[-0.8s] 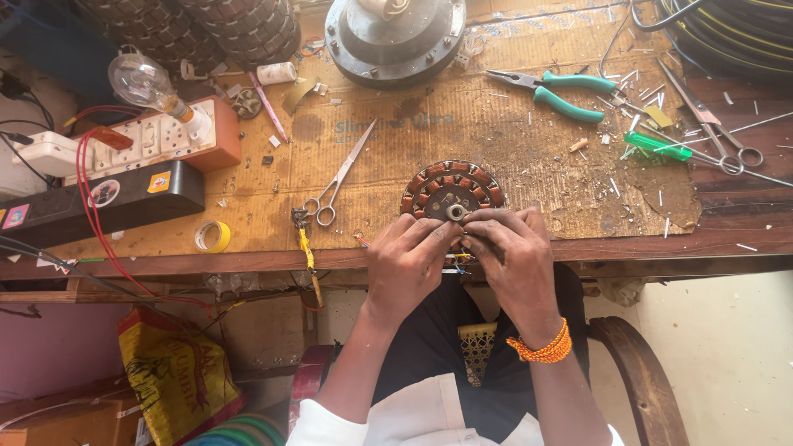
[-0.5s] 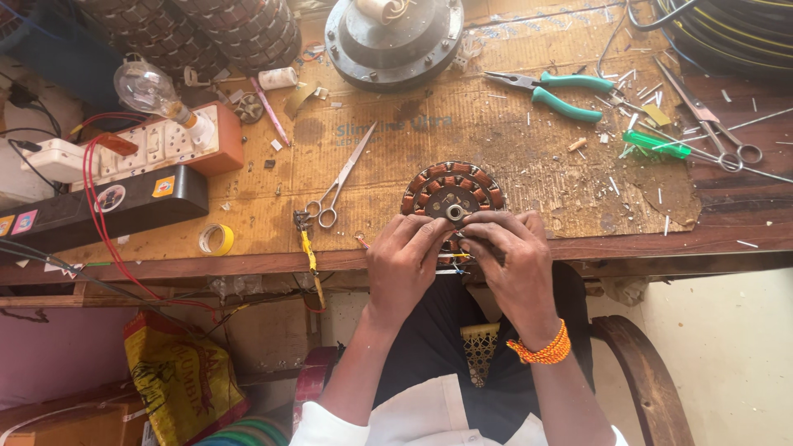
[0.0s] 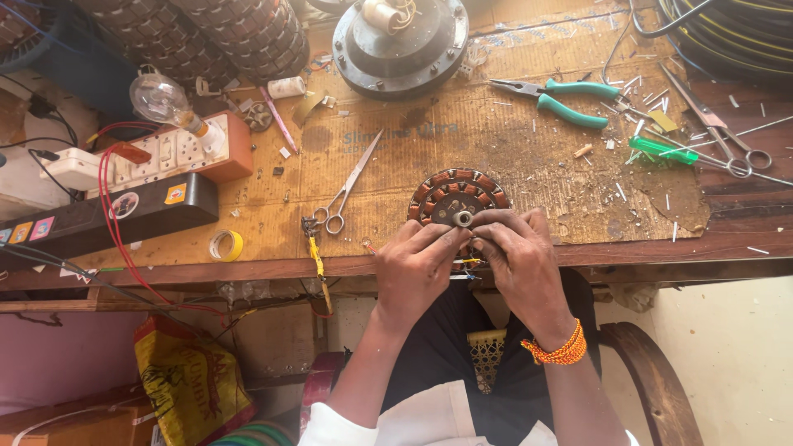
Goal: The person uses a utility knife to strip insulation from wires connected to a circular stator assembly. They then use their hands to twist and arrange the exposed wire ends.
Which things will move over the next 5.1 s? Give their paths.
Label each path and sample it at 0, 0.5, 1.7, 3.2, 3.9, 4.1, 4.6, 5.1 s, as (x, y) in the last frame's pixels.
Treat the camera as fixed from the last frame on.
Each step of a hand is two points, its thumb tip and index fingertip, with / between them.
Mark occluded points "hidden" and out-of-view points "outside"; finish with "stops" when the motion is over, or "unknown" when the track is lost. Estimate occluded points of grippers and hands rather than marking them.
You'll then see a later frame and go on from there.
left hand: (458, 242)/(467, 228) (456, 236)/(456, 223) (427, 267)/(421, 253) (436, 255)/(439, 244) (455, 254)/(450, 245) (456, 252)/(452, 240) (460, 249)/(461, 239) (456, 245)/(454, 223)

